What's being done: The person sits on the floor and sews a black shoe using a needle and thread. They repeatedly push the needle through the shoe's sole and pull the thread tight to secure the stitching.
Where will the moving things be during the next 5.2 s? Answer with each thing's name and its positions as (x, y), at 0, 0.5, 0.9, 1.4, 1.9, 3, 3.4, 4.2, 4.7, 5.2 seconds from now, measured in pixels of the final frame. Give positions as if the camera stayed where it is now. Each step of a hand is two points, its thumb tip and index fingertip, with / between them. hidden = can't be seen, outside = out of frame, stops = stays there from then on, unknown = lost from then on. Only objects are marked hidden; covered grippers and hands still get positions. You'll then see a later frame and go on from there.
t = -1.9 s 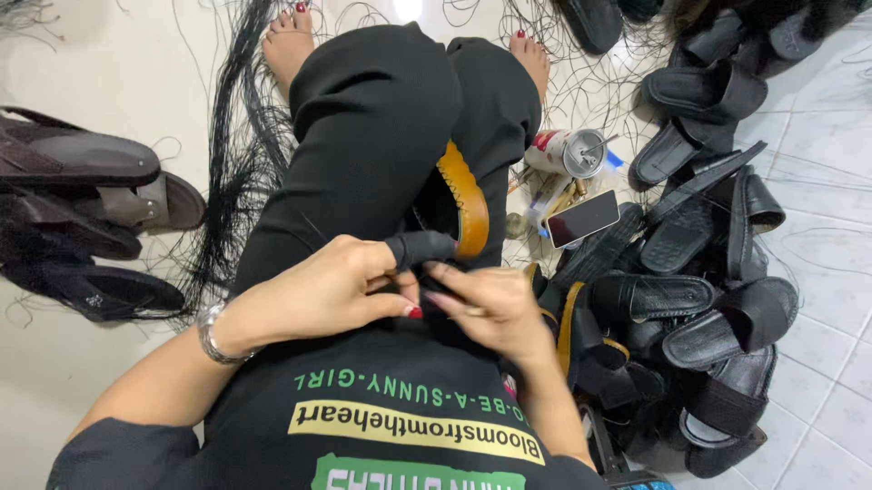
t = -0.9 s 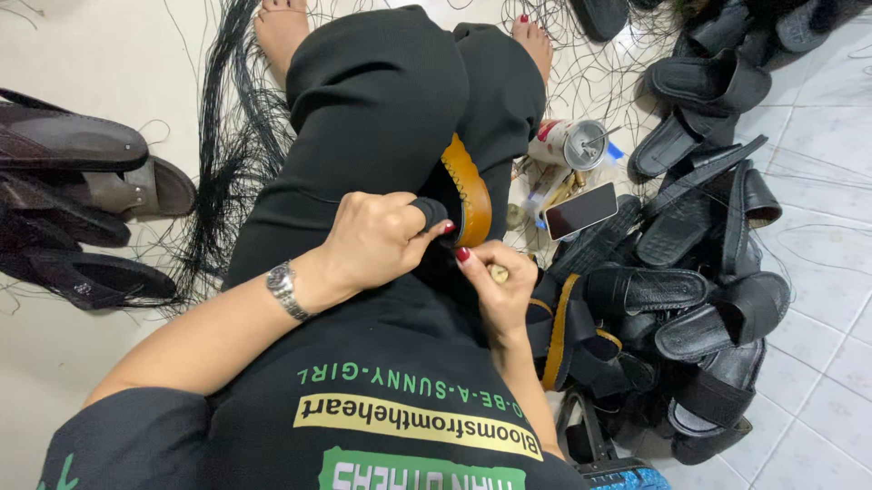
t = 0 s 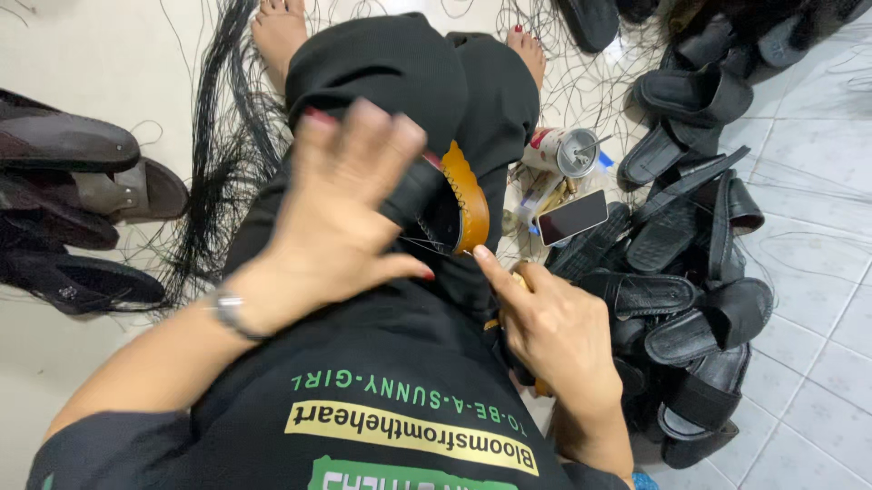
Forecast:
black sandal with tan sole: (456, 200) (465, 196) (456, 211) (452, 208) (449, 205) (442, 208) (454, 204) (461, 210) (445, 209) (445, 181)
wooden-handled sewing awl: (510, 274) (494, 260) (480, 275) (469, 275) (517, 307) (460, 269) (516, 313) (553, 300) (669, 340) (468, 252)
black sewing thread: (420, 241) (422, 246) (424, 250) (426, 255) (443, 261) (432, 258) (476, 281) (486, 284) (391, 233) (359, 225)
left hand: (421, 260)/(390, 147) (465, 252)/(419, 221) (425, 316)/(433, 303) (422, 291)/(441, 276) (424, 264)/(431, 249) (425, 264)/(426, 250) (428, 273)/(443, 240) (440, 267)/(441, 256) (152, 107)/(122, 92) (433, 268)/(413, 262)
right hand: (512, 293)/(481, 248) (493, 278)/(475, 242) (488, 296)/(482, 276) (481, 290)/(479, 272) (546, 355)/(509, 298) (471, 288)/(467, 266) (517, 344)/(513, 302) (529, 300)/(527, 303) (678, 315)/(692, 320) (445, 224)/(451, 196)

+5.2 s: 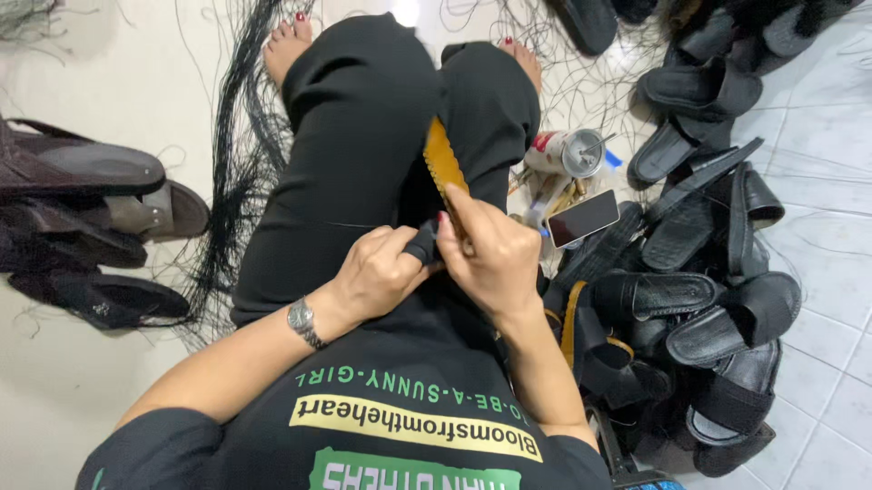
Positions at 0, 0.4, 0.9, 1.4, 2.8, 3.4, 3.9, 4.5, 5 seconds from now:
black sandal with tan sole: (440, 177) (438, 192) (445, 181) (446, 183) (443, 190) (453, 193) (449, 188) (456, 186) (457, 184)
wooden-handled sewing awl: (465, 244) (499, 277) (497, 277) (507, 266) (471, 256) (478, 261) (467, 254) (526, 306) (528, 282)
black sewing thread: (361, 226) (431, 255) (446, 243) (383, 232) (434, 254) (453, 250) (448, 259) (474, 277) (460, 259)
left hand: (435, 265)/(415, 260) (428, 269)/(383, 277) (428, 209)/(420, 224) (135, 127)/(85, 113) (422, 267)/(440, 246) (444, 250)/(441, 244) (438, 266)/(445, 257) (442, 254)/(449, 216) (431, 266)/(428, 256)
right hand: (441, 217)/(445, 189) (458, 264)/(463, 258) (453, 262)/(453, 271) (503, 281)/(476, 246) (485, 278)/(473, 254) (496, 286)/(490, 264) (491, 288)/(477, 257) (486, 306)/(488, 300) (497, 285)/(486, 286)

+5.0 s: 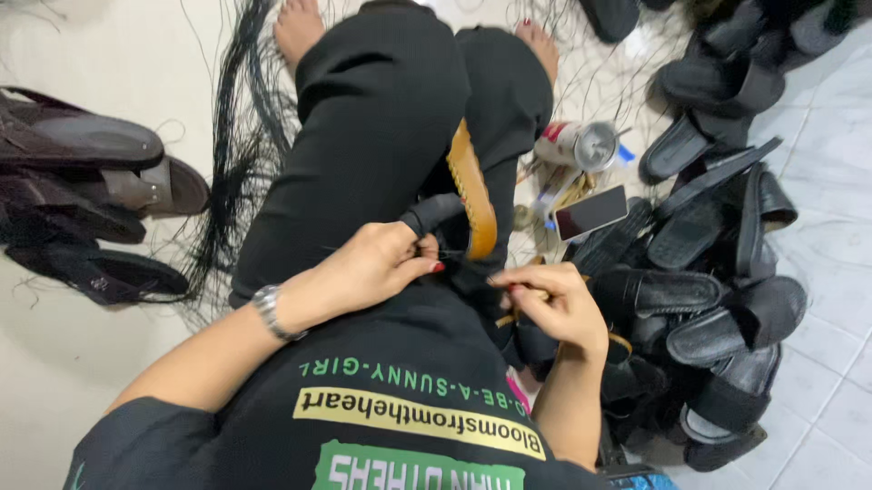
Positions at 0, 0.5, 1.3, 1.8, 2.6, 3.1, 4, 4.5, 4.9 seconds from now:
black sandal with tan sole: (466, 191) (452, 195) (451, 184) (457, 176) (462, 178) (466, 175) (460, 178) stops
wooden-handled sewing awl: (534, 294) (831, 365) (511, 275) (500, 287) (515, 279) (494, 263) (473, 270) (535, 327) (534, 328)
black sewing thread: (466, 267) (399, 230) (444, 258) (455, 254) (438, 250) (315, 228) (450, 266) (477, 289) (471, 298)
left hand: (436, 273)/(434, 263) (126, 82)/(77, 74) (434, 267)/(385, 277) (432, 216)/(422, 231) (446, 277)/(438, 204) (466, 251)/(449, 216) (441, 278)/(445, 255) (443, 266)/(454, 218) (449, 266)/(458, 227)
right hand: (502, 296)/(491, 296) (818, 330)/(828, 348) (468, 258)/(476, 260) (454, 272)/(455, 278) (521, 304)/(483, 252) (502, 283)/(475, 253) (488, 288)/(477, 270) (498, 319)/(496, 307) (481, 326)/(487, 315)

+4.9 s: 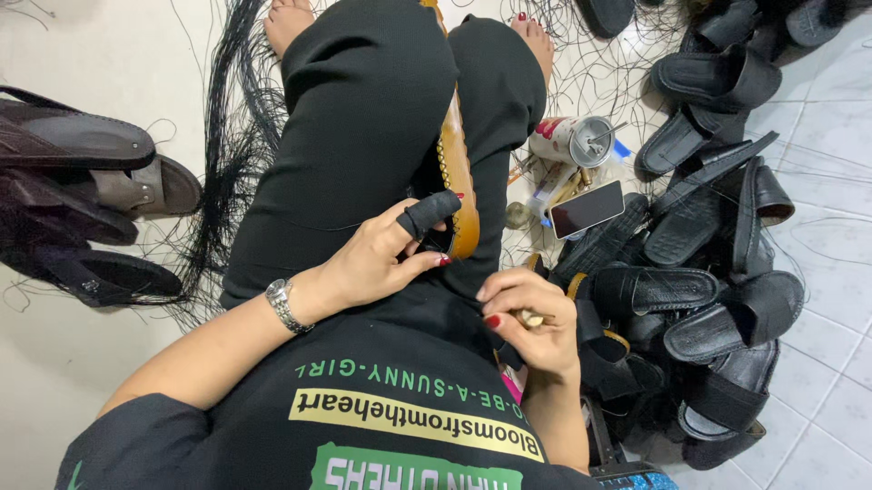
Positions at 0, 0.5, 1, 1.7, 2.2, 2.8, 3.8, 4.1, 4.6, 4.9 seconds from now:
wooden-handled sewing awl: (530, 318) (553, 301) (678, 321) (494, 279) (482, 312) (496, 270) (478, 255) (469, 263) (465, 267) (491, 280)
black sewing thread: (466, 289) (483, 276) (371, 217) (434, 264) (441, 271) (411, 250) (312, 221) (360, 236) (440, 261) (458, 268)
left hand: (444, 256)/(452, 215) (451, 260)/(445, 245) (209, 130)/(142, 145) (419, 244)/(381, 262) (419, 225)/(410, 238) (421, 277)/(395, 193) (457, 248)/(442, 215) (438, 267)/(434, 224) (427, 268)/(426, 261) (436, 278)/(445, 263)
right hand: (476, 317)/(482, 306) (514, 309)/(522, 320) (681, 292)/(704, 303) (453, 269)/(458, 266) (436, 297)/(442, 310) (486, 283)/(464, 251) (494, 278)/(473, 250) (478, 286)/(462, 261) (478, 284)/(472, 267) (520, 331)/(488, 275)

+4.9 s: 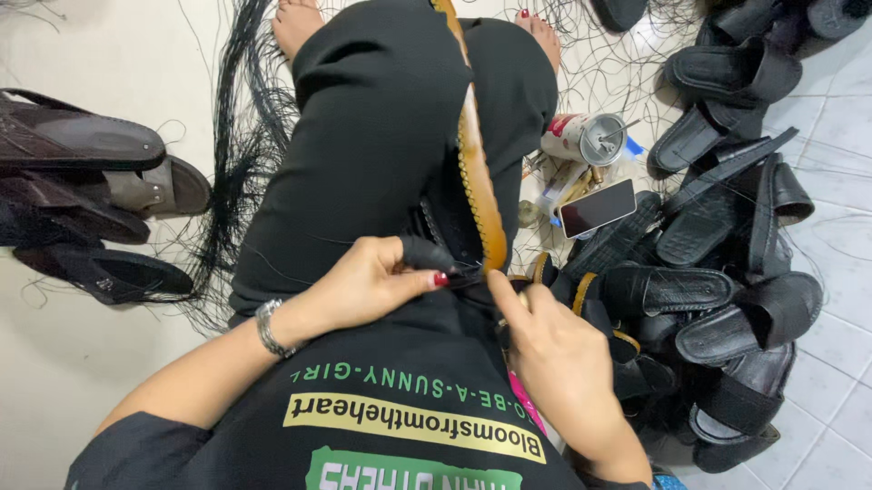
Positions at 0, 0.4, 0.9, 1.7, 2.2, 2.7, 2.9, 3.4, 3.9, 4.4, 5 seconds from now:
black sandal with tan sole: (466, 163) (458, 164) (454, 167) (452, 153) (457, 143) (458, 136) (460, 149) (462, 144) (471, 136) stops
wooden-handled sewing awl: (497, 283) (537, 324) (510, 306) (460, 225) (499, 275) (495, 277) (498, 277) (505, 278) (494, 270) (479, 263) (503, 282)
black sewing thread: (463, 271) (473, 290) (439, 273) (325, 216) (437, 266) (445, 248) (429, 289) (407, 241) (318, 225) (440, 263) (459, 265)
left hand: (441, 281)/(450, 266) (444, 268)/(451, 224) (425, 286)/(423, 277) (443, 291)/(407, 264) (434, 273)/(383, 282) (430, 211)/(410, 228) (398, 238)/(405, 253) (412, 264)/(380, 191) (462, 248)/(442, 217) (423, 280)/(418, 251) (438, 267)/(439, 252)
right hand: (526, 336)/(494, 278) (489, 321)/(492, 316) (479, 302)/(464, 287) (436, 221)/(466, 160) (460, 259)/(468, 234) (453, 266)/(455, 274) (424, 357)/(401, 333) (501, 289)/(476, 254) (494, 284)/(470, 253) (481, 279)/(482, 257) (508, 303)/(488, 268)

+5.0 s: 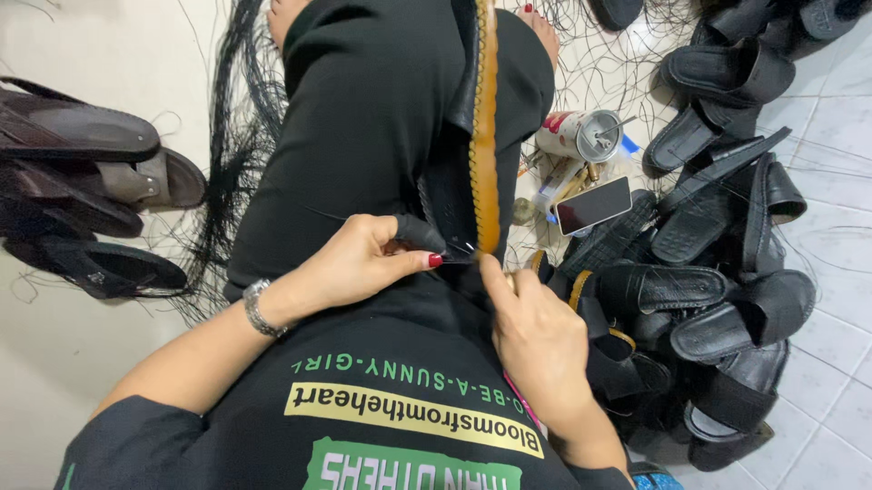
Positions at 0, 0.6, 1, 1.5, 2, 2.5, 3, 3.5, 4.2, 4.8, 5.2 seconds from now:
wooden-handled sewing awl: (501, 275) (553, 333) (529, 299) (529, 285) (642, 324) (494, 282) (504, 263) (491, 265) (503, 266) (475, 249) (468, 251)
black sewing thread: (458, 257) (492, 276) (474, 275) (455, 267) (393, 238) (438, 262) (454, 235) (382, 226) (315, 225) (432, 252) (449, 246)
left hand: (436, 259)/(438, 245) (444, 269)/(456, 238) (452, 257)/(450, 219) (427, 246)/(424, 243) (316, 190)/(296, 168) (413, 256)/(390, 270) (437, 198)/(415, 216) (172, 115)/(134, 116) (461, 247)/(448, 213) (418, 269)/(401, 257) (432, 257)/(437, 240)
right hand: (506, 295)/(486, 261) (526, 354)/(514, 295) (483, 304)/(491, 303) (494, 297)/(483, 286) (666, 299)/(665, 299) (463, 269)/(473, 253) (465, 250)/(467, 258) (500, 285)/(480, 246) (500, 283)/(474, 241) (481, 273)/(483, 254) (488, 266)/(478, 253)

